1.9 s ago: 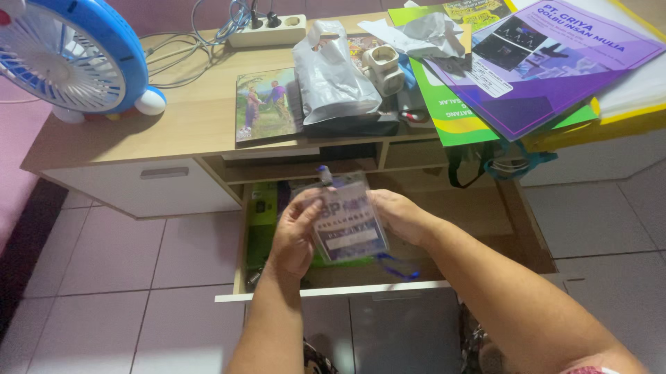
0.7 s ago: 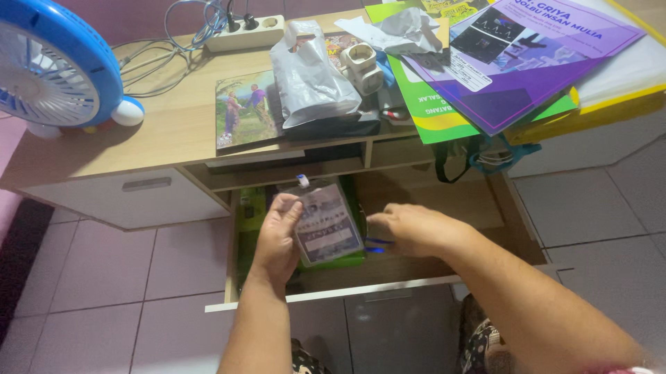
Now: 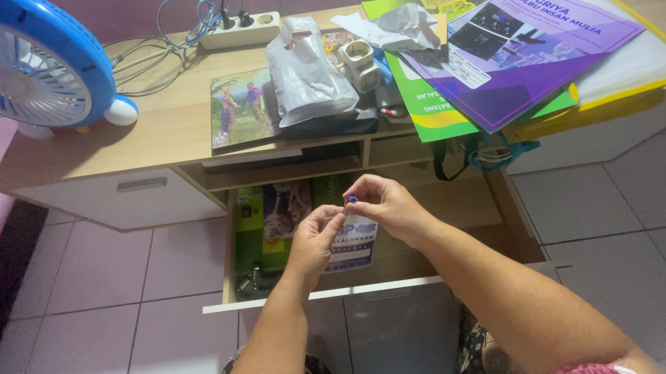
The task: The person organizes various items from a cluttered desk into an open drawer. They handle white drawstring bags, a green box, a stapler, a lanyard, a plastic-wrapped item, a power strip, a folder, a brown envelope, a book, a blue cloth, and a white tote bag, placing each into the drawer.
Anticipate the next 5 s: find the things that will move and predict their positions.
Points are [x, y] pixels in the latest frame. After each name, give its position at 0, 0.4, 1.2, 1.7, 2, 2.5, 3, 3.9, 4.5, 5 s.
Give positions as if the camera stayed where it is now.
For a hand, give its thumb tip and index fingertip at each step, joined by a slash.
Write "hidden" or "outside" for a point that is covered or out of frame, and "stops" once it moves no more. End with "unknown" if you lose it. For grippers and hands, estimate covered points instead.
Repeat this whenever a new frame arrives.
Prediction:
ID badge with blue lanyard: [350, 241] [354, 237] [348, 238] [321, 215] [277, 212] [352, 242] [356, 241] [187, 202] [167, 118] [162, 117]
left hand: [342, 215]/[349, 215] [345, 218]/[348, 216] [347, 217]/[346, 211] [284, 196]/[281, 196] [244, 197]/[238, 196] [345, 222]/[350, 215] [345, 223]/[348, 217] [144, 214]/[155, 210] [131, 126]/[143, 141] [203, 141]/[188, 146]
right hand: [348, 205]/[348, 200] [347, 204]/[346, 199] [342, 203]/[336, 200] [349, 217]/[316, 237] [338, 265]/[334, 259] [344, 208]/[342, 200] [338, 201]/[334, 199] [336, 217]/[333, 217] [347, 216]/[345, 214] [350, 213]/[347, 212]

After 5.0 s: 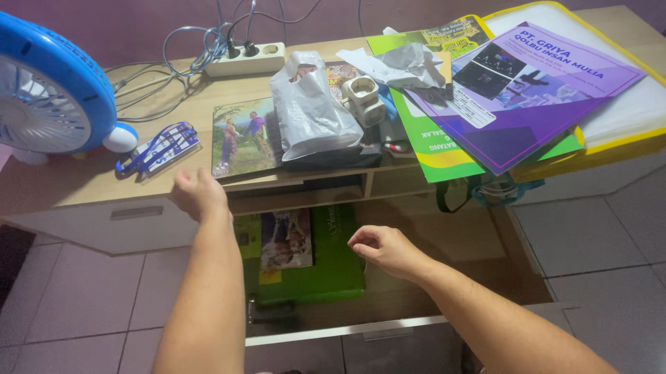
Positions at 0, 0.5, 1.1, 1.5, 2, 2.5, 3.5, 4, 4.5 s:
photo of a couple outdoors: [246, 138] [239, 136] [202, 217] [299, 305] [295, 250] [334, 232] [299, 236] [277, 235] [278, 238]
left hand: [203, 169]/[187, 173] [218, 155]/[204, 163] [181, 278]/[176, 266] [254, 320]/[240, 309] [273, 266]/[279, 269] [283, 255]/[280, 255] [261, 266]/[264, 267] [263, 267]/[261, 267] [270, 263]/[264, 260]
right hand: [355, 248]/[351, 246] [360, 246]/[356, 244] [323, 271]/[319, 272] [330, 314]/[324, 302] [324, 260]/[329, 246] [357, 234]/[358, 229] [328, 244]/[335, 236] [304, 251]/[315, 237] [299, 260]/[303, 238]

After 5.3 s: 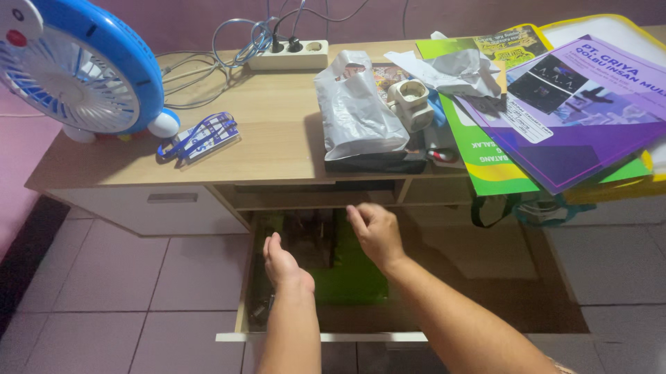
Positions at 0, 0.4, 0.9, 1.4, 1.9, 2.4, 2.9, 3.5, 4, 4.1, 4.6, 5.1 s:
white plastic bag with contents: [358, 109] [352, 100] [349, 102] [331, 114] [315, 210] [355, 228] [354, 244] [353, 250] [352, 276] [359, 282] [379, 244] [357, 231]
left hand: [276, 236]/[273, 233] [300, 220]/[305, 208] [295, 223]/[301, 213] [289, 217]/[297, 206] [314, 220]/[313, 210] [342, 233]/[339, 216] [322, 223]/[333, 212] [316, 220]/[331, 219] [355, 238]/[352, 244] [363, 244]/[353, 242] [367, 269]/[342, 252] [357, 272]/[335, 256]
right hand: [352, 211]/[354, 220] [324, 154]/[352, 108] [334, 154]/[351, 110] [333, 186]/[340, 128] [337, 281]/[331, 221] [366, 218]/[357, 206] [358, 234]/[355, 222] [380, 208]/[367, 222] [358, 291]/[363, 271] [362, 285]/[364, 269] [400, 256]/[392, 253] [362, 230]/[368, 227]

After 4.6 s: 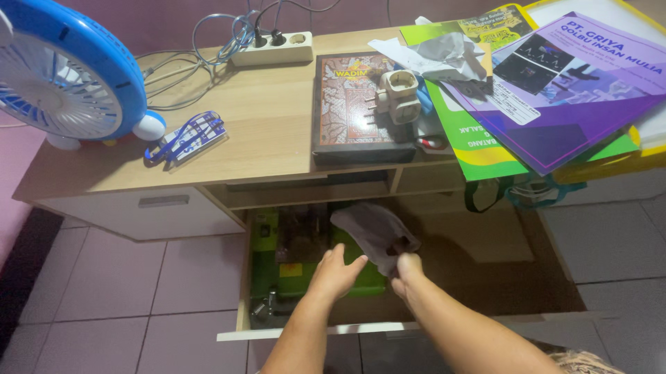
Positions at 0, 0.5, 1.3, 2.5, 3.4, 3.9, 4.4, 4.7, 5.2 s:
white plastic bag with contents: [376, 235] [354, 225] [349, 223] [355, 221] stops
cream multi-plug adapter: [400, 97] [400, 97] [400, 97] [370, 108] [344, 301] [338, 304] [351, 315] stops
left hand: [365, 259]/[338, 244] [354, 263]/[332, 249] [335, 254]/[316, 243] [306, 246]/[297, 235] [286, 246]/[276, 234] [293, 249]/[280, 236] [314, 245]/[302, 230] [356, 242]/[340, 224] [397, 243]/[377, 220]
right hand: [397, 246]/[389, 243] [359, 223]/[364, 219] [350, 235]/[349, 222] [375, 131]/[392, 86] [357, 306]/[363, 282] [353, 313]/[353, 292] [364, 290]/[358, 282] [442, 213]/[437, 211] [556, 152]/[541, 165]

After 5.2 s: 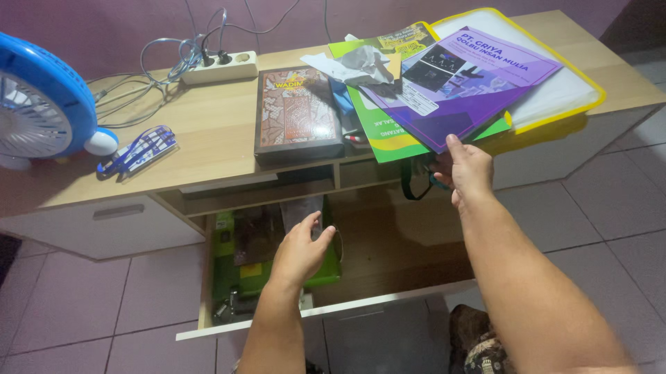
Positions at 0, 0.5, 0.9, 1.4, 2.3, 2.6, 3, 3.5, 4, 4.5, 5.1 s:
purple printed folder: [458, 86] [458, 86] [458, 86] [459, 90] [484, 98] [496, 88] [480, 81] [326, 176] [223, 218] [327, 260] [398, 235]
left hand: [331, 228]/[316, 211] [343, 227]/[327, 209] [339, 227]/[324, 209] [338, 228]/[323, 211] [340, 228]/[325, 211] [341, 227]/[329, 210] [346, 217]/[348, 197] [254, 217]/[258, 197] [124, 297]/[147, 277] [265, 271]/[270, 270] [359, 271]/[355, 277]
right hand: [452, 137]/[444, 149] [444, 148]/[439, 154] [449, 145]/[442, 162] [441, 149]/[441, 159] [514, 150]/[529, 139] [534, 153]/[550, 138] [542, 139]/[553, 113] [439, 147]/[428, 134] [328, 241]/[321, 203] [391, 257]/[387, 243] [448, 230]/[460, 226]

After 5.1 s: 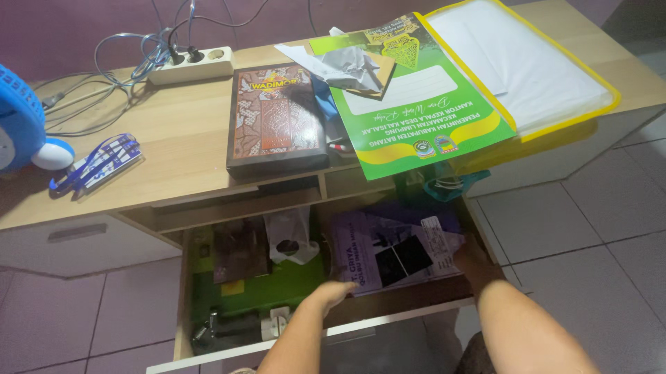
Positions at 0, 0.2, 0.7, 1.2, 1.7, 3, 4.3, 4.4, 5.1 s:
purple printed folder: [398, 247] [396, 238] [391, 230] [397, 230] [397, 230] [413, 244] stops
green and yellow printed folder: [410, 96] [410, 96] [410, 96] [410, 96] [410, 96] [416, 101] [469, 87] [471, 83] [447, 114]
crumpled white paper: [340, 68] [340, 68] [340, 68] [340, 68] [340, 68] [340, 68] [365, 103] [355, 102] [219, 101]
small brown envelope: [379, 76] [379, 76] [379, 76] [379, 76] [379, 76] [379, 76] [417, 75] [412, 76] [384, 112]
left hand: [355, 286]/[351, 291] [363, 299]/[354, 301] [351, 272]/[350, 264] [347, 267]/[348, 256] [360, 279]/[355, 264] [367, 184]/[370, 178] [335, 153]/[337, 153] [335, 141]/[338, 146] [225, 112]/[230, 113]
right hand: [451, 242]/[464, 237] [450, 240]/[463, 237] [445, 247]/[457, 243] [445, 250]/[459, 246] [434, 250]/[450, 244] [456, 157]/[479, 130] [506, 149]/[501, 140] [505, 147]/[500, 136] [510, 149]/[503, 133]

